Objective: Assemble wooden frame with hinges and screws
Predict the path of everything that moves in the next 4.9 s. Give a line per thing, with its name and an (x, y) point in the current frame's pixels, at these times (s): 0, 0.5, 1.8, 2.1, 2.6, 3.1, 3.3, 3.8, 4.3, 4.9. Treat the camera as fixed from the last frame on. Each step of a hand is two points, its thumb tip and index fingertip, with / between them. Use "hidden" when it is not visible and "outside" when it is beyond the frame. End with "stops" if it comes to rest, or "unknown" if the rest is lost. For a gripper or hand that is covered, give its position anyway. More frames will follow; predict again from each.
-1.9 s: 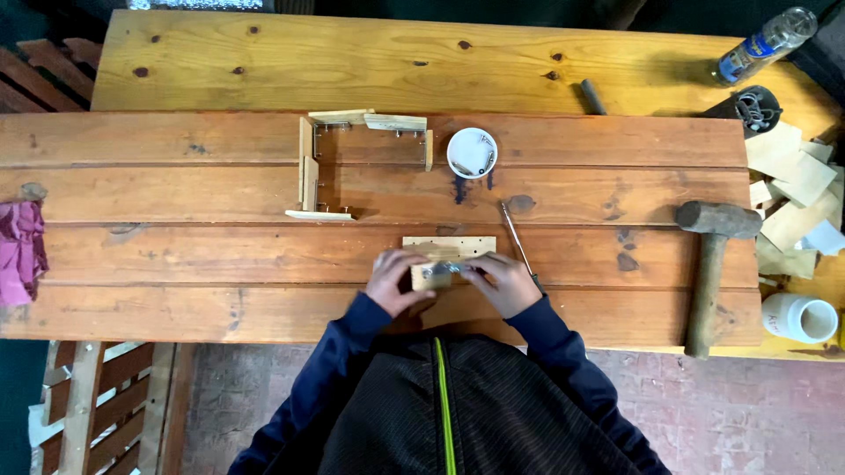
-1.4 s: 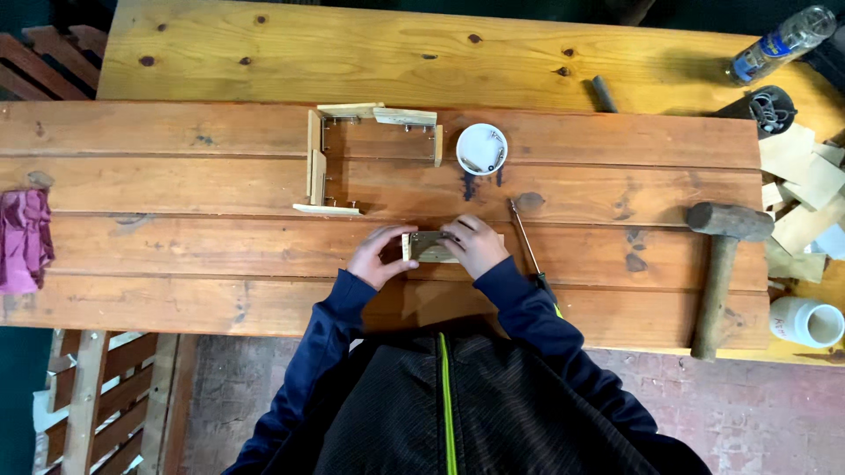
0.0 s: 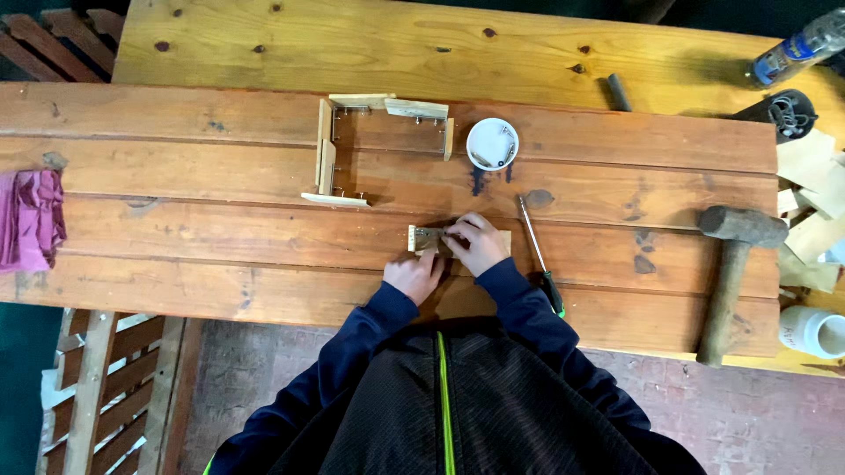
black and green screwdriver: (541, 257) (541, 257) (541, 257) (541, 257) (541, 257) (541, 257) (541, 257) (531, 267) (468, 305) (355, 289)
left hand: (445, 258)/(432, 255) (439, 256)/(429, 255) (439, 258)/(432, 241) (436, 256)/(434, 240) (439, 259)/(431, 233) (441, 244)/(439, 229) (440, 243)/(441, 230) (443, 238)/(439, 233) (442, 235)/(438, 232) (445, 235)/(434, 252)
right hand: (448, 235)/(449, 230) (509, 133)/(506, 128) (455, 226)/(453, 217) (452, 236)/(449, 231) (441, 233)/(444, 233) (443, 233)/(446, 235) (446, 232)/(446, 237) (527, 300)/(556, 286) (515, 243)/(532, 228) (454, 230)/(462, 214)

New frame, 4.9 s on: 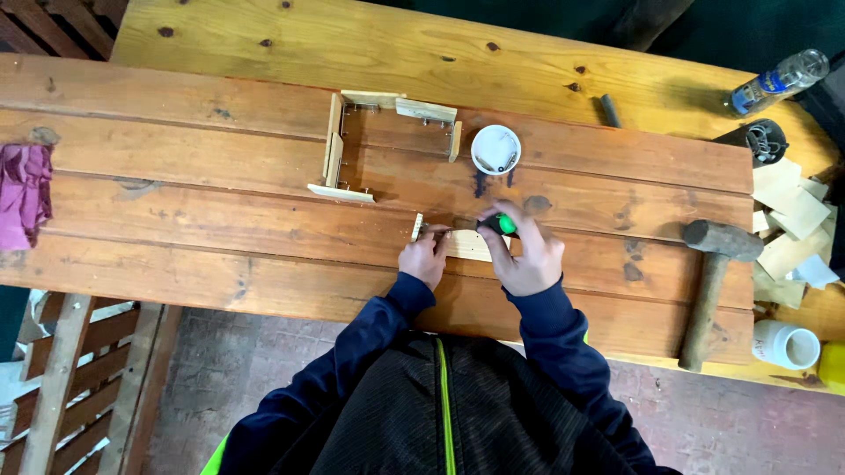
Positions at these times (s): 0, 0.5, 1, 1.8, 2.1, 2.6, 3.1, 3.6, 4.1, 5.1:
black and green screwdriver: (483, 227) (482, 223) (473, 232) (484, 211) (488, 214) (476, 220) (469, 219) (472, 215) (474, 219) (459, 224)
left hand: (454, 234)/(440, 251) (452, 234)/(439, 256) (449, 237)/(436, 248) (449, 234)/(446, 228) (448, 237)/(441, 245) (446, 233)/(441, 243) (446, 233)/(439, 246) stops
right hand: (478, 223)/(488, 207) (481, 219)/(474, 181) (466, 216)/(505, 219) (488, 212)/(483, 194) (495, 215)/(495, 197) (485, 229)/(471, 220) (467, 232)/(474, 204) (463, 215)/(490, 191) (458, 216)/(505, 223) (472, 231)/(478, 237)

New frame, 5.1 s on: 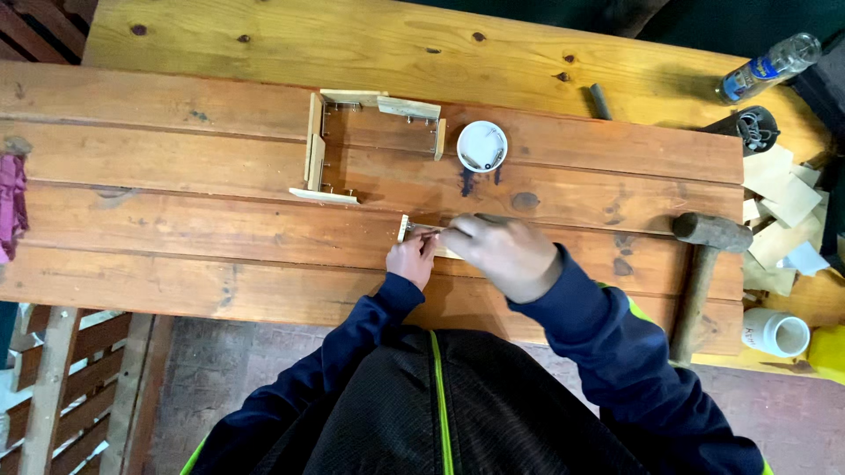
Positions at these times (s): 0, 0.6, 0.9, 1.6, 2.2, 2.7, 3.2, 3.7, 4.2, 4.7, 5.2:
short wooden piece with metal bracket: (404, 228) (404, 228) (404, 228) (404, 228) (425, 224) (429, 200) stops
long wooden slat with holes: (446, 247) (446, 247) (446, 247) (446, 247) (464, 276) (448, 260) (408, 265) stops
black and green screwdriver: (444, 230) (469, 235) (453, 242) (459, 233) (539, 250) (513, 225) stops
left hand: (437, 239)/(428, 251) (436, 236)/(427, 247) (434, 240)/(425, 254) (437, 238)/(430, 254) (442, 248)/(447, 237) (430, 244)/(434, 230) (431, 246)/(432, 231) (428, 246)/(432, 230) (429, 245)/(431, 230) (427, 241)/(429, 228) (425, 228)/(420, 213)
right hand: (455, 240)/(461, 246) (473, 240)/(459, 221) (471, 234)/(474, 242) (462, 225)/(480, 236) (544, 259)/(554, 247) (511, 190)/(516, 182) (484, 158)/(485, 155) (481, 164)/(484, 163) (511, 134)/(510, 130) (496, 141)/(497, 138) (441, 224)/(437, 220)

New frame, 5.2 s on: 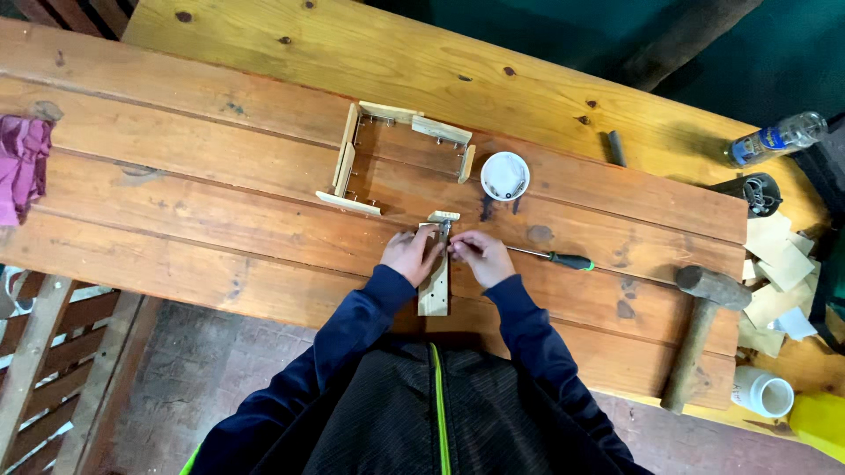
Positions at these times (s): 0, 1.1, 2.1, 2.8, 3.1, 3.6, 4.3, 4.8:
left hand: (439, 245)/(436, 230) (438, 249)/(437, 228) (435, 248)/(434, 225) (409, 256)/(407, 259) (411, 269)/(404, 278) (421, 261)/(406, 271) (438, 252)/(441, 231) (440, 242)/(443, 230)
right hand: (454, 244)/(450, 239) (453, 239)/(454, 236) (441, 236)/(451, 235) (410, 232)/(406, 227) (396, 230)/(395, 235) (416, 246)/(415, 239) (446, 239)/(446, 232) (442, 232)/(450, 234)

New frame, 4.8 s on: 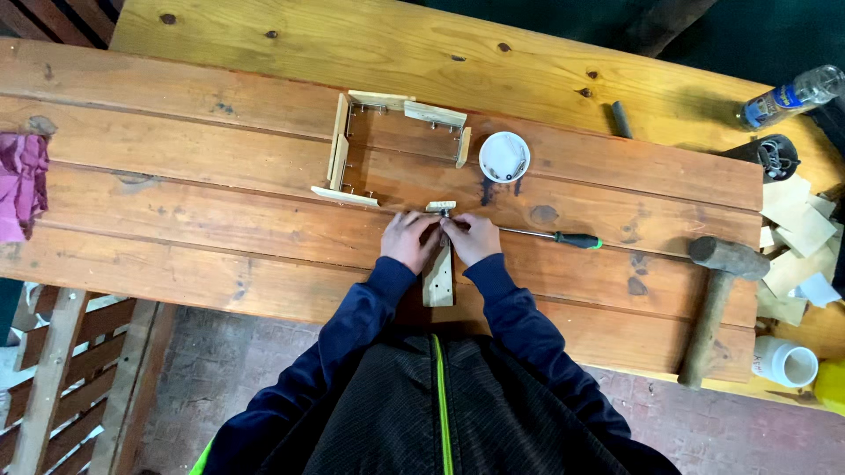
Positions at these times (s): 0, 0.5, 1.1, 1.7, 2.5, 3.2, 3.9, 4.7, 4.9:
black and green screwdriver: (544, 236) (544, 236) (533, 241) (488, 226) (481, 227) (467, 221) (461, 213) (480, 213) (471, 213)
right hand: (441, 220)/(450, 221) (443, 225)/(450, 223) (557, 257)/(565, 239) (478, 228)/(493, 215) (481, 224)/(498, 214) (488, 223)/(466, 192) (460, 195)/(492, 196) (475, 224)/(493, 202) (466, 220)/(481, 188)

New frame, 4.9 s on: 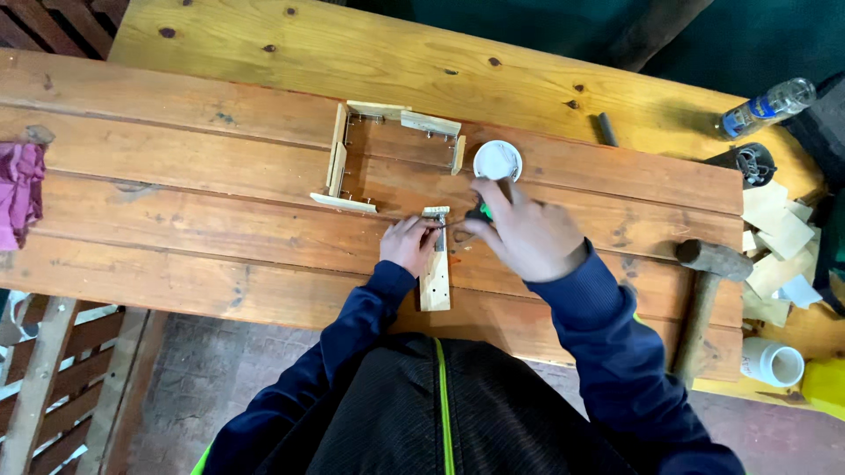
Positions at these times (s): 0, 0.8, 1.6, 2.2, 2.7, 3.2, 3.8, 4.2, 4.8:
short wooden piece with metal bracket: (437, 211) (437, 211) (437, 211) (437, 211) (437, 211) (437, 211) (468, 209) (460, 212) (455, 191)
long wooden slat with holes: (434, 267) (434, 267) (434, 267) (434, 267) (434, 267) (436, 269) (434, 259) (408, 238) (403, 219)
black and green screwdriver: (473, 215) (466, 228) (476, 231) (475, 229) (559, 262) (564, 271) stops
left hand: (439, 233)/(437, 229) (440, 232)/(436, 229) (440, 232)/(436, 230) (440, 234)/(435, 233) (440, 232)/(437, 228) (442, 275)/(430, 244) (422, 305)/(426, 286) (356, 235)/(364, 235) (367, 228)/(355, 215)
right hand: (468, 222)/(482, 191) (481, 240)/(474, 233) (488, 240)/(487, 229) (473, 223)/(490, 225) (564, 277)/(578, 272) (501, 251)/(506, 238) (463, 233)/(469, 220) (458, 231)/(466, 227) (456, 212)/(462, 210)

